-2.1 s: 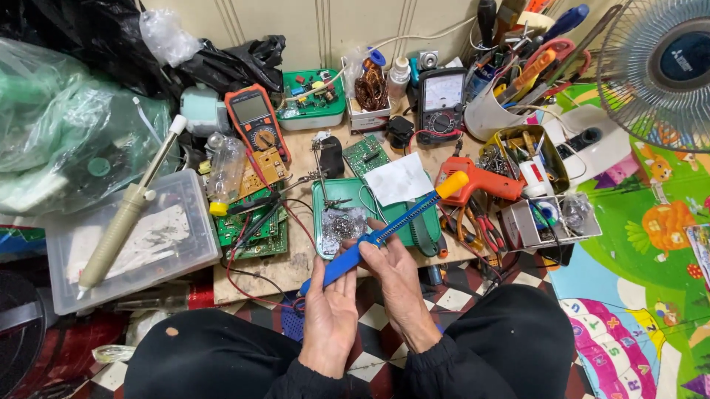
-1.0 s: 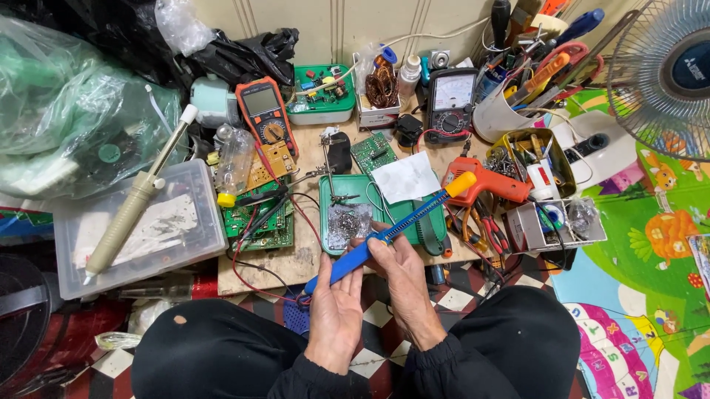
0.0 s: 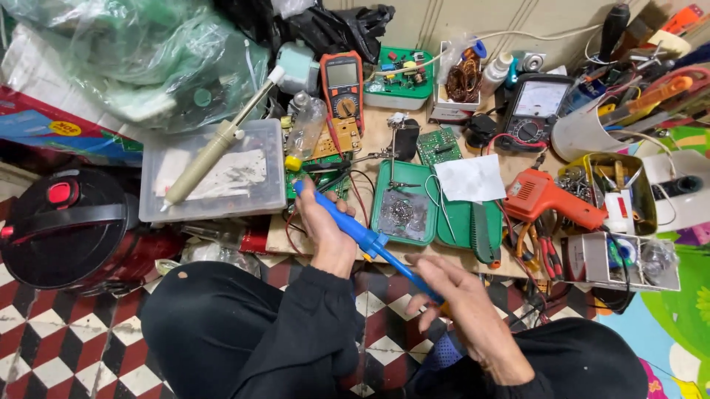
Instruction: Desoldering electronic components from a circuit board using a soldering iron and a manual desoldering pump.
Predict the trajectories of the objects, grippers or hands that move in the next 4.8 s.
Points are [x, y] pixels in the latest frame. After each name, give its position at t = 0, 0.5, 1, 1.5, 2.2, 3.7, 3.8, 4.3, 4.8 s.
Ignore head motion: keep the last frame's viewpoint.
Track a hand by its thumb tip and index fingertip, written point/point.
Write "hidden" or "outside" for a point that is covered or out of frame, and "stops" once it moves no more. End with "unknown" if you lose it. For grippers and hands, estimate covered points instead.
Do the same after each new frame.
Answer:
blue desoldering pump barrel: [338, 218] [360, 208] [354, 210] [363, 212] [377, 207] [371, 263] stops
blue pump plunger with yellow cap: [405, 270] [416, 298] [395, 262] [399, 265] [415, 286] [426, 269] [426, 267] [435, 262] [432, 262]
left hand: [303, 182]/[312, 186] [346, 156]/[362, 164] [343, 156]/[359, 172] [355, 157]/[367, 170] [376, 152]/[386, 168] [399, 230]/[398, 204] [395, 228]/[395, 199] [389, 224]/[383, 197] [387, 215]/[389, 194]
right hand: [422, 266]/[405, 263] [389, 269]/[378, 289] [379, 267]/[382, 267] [379, 268]/[384, 289] [383, 263]/[380, 280] [407, 269]/[411, 266] [400, 270]/[416, 243] [411, 264]/[430, 231] [409, 264]/[427, 231]

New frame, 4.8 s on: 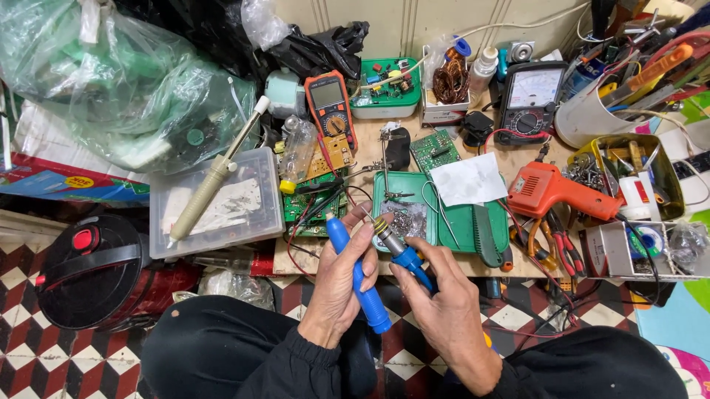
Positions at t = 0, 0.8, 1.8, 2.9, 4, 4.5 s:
blue desoldering pump barrel: [356, 274] [326, 256] [336, 239] [102, 392] [104, 245] [288, 216]
blue pump plunger with yellow cap: [418, 270] [425, 249] [372, 216] [115, 365] [127, 238] [299, 215]
oil bottle with red label: [235, 262] [235, 262] hidden [244, 266] [365, 189] [546, 133]
left hand: [366, 229]/[369, 207] [313, 229]/[326, 240] [345, 179]/[349, 191] [109, 341]/[117, 335] [141, 260]/[114, 220] [303, 235]/[292, 202]
right hand: [396, 275]/[409, 240] [412, 256]/[421, 232] [435, 224]/[445, 185] [266, 256]/[246, 275] [390, 181]/[374, 185] [596, 129]/[566, 104]

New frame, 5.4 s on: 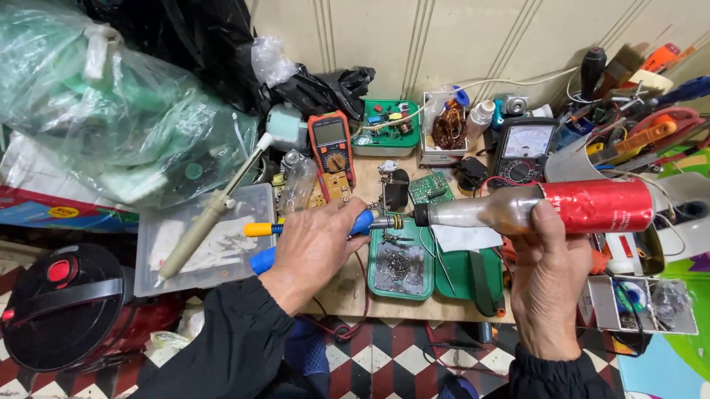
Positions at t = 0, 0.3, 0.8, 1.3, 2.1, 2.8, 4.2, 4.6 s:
blue desoldering pump barrel: [305, 244] [303, 246] [306, 245] [308, 245] [305, 245] [342, 232] [332, 236] [325, 248]
blue pump plunger with yellow cap: [316, 226] [314, 228] [315, 231] [317, 232] [317, 235] [371, 228] [336, 270] [338, 272]
oil bottle with red label: [538, 209] [537, 212] [536, 211] [537, 210] [539, 211] [542, 210] [554, 209] [554, 209]
left hand: [362, 242]/[349, 220] [362, 242]/[347, 222] [363, 245]/[349, 222] [363, 244]/[350, 222] [364, 242]/[350, 222] [374, 240]/[354, 244] [374, 242]/[360, 254] [370, 238]/[361, 261]
right hand: [545, 212]/[539, 205] [536, 213]/[546, 205] [538, 216]/[550, 204] [536, 217]/[552, 202] [538, 218]/[549, 203] [539, 219]/[555, 202] [554, 215]/[561, 203] [556, 215]/[564, 203]

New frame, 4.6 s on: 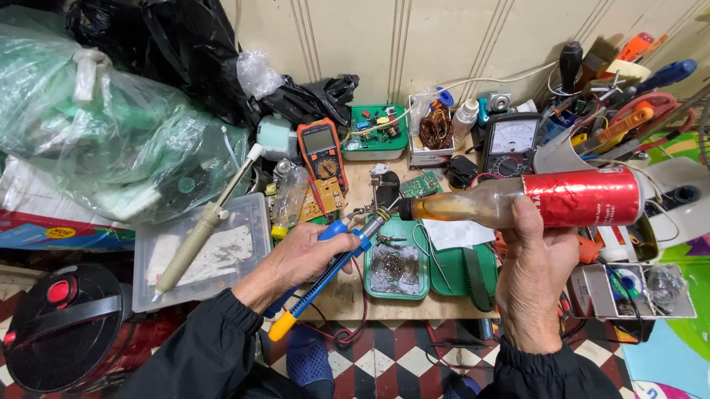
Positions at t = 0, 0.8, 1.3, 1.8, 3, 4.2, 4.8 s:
blue desoldering pump barrel: [311, 255] [305, 265] [309, 270] [309, 273] [221, 294] outside outside
blue pump plunger with yellow cap: [325, 277] [318, 276] [321, 279] [323, 278] [221, 281] outside outside
oil bottle with red label: [525, 202] [525, 203] [531, 203] [532, 203] [452, 208] [185, 311] [188, 316]
left hand: [354, 242]/[348, 265] [344, 229]/[346, 257] [344, 228]/[354, 255] [341, 226]/[339, 247] [218, 209]/[250, 219] outside outside
right hand: [526, 207]/[535, 196] [526, 211]/[535, 198] [532, 209]/[538, 199] [534, 209]/[537, 198] [484, 193]/[459, 187] [193, 286]/[187, 307] [199, 298]/[190, 315]

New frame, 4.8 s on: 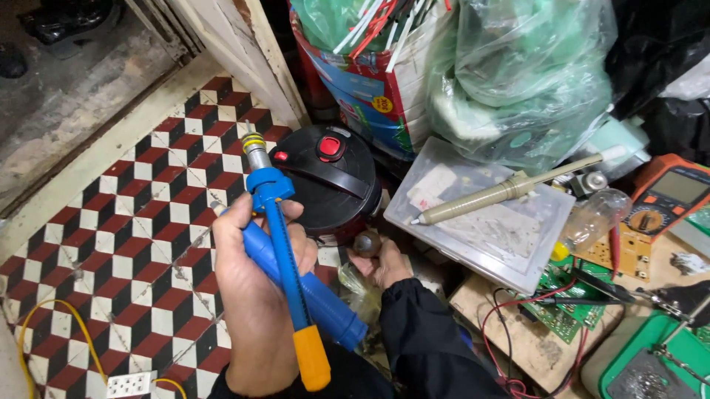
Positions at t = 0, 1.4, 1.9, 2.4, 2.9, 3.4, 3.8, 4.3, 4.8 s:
blue desoldering pump barrel: [294, 279] [629, 365] outside outside outside outside outside outside outside
blue pump plunger with yellow cap: [284, 255] outside outside outside outside outside outside outside outside
oil bottle with red label: [367, 244] [391, 258] stops
left hand: [238, 200]/[292, 206] [611, 285]/[626, 300] [653, 311]/[662, 325] [665, 327]/[660, 336] [653, 334]/[647, 344] [655, 344]/[649, 350] [668, 353]/[664, 357] outside outside
right hand: [380, 235]/[363, 240] outside outside outside outside outside outside outside outside

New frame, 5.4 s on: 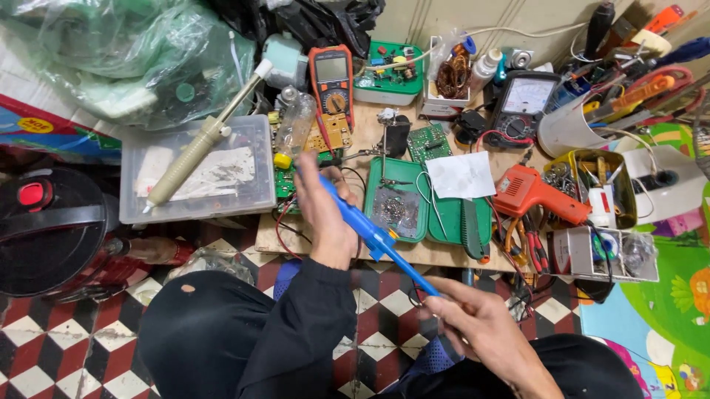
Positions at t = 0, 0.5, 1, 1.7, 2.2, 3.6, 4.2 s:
blue desoldering pump barrel: [344, 207] [364, 221] [361, 218] [355, 209] [372, 226] [384, 214] [354, 216]
blue pump plunger with yellow cap: [413, 275] [421, 278] [424, 276] [421, 272] [416, 273] [424, 319] [411, 278]
left hand: [300, 157]/[316, 149] [322, 180]/[341, 182] [318, 177]/[333, 182] [304, 164]/[321, 168] [333, 179]/[346, 188] [368, 148]/[385, 155] [310, 163]/[328, 172]
right hand: [434, 304]/[421, 287] [451, 246]/[415, 247] [478, 237]/[433, 232] [479, 247]/[429, 243] [443, 229]/[401, 232] [423, 248]/[400, 234] [434, 255]/[410, 238]

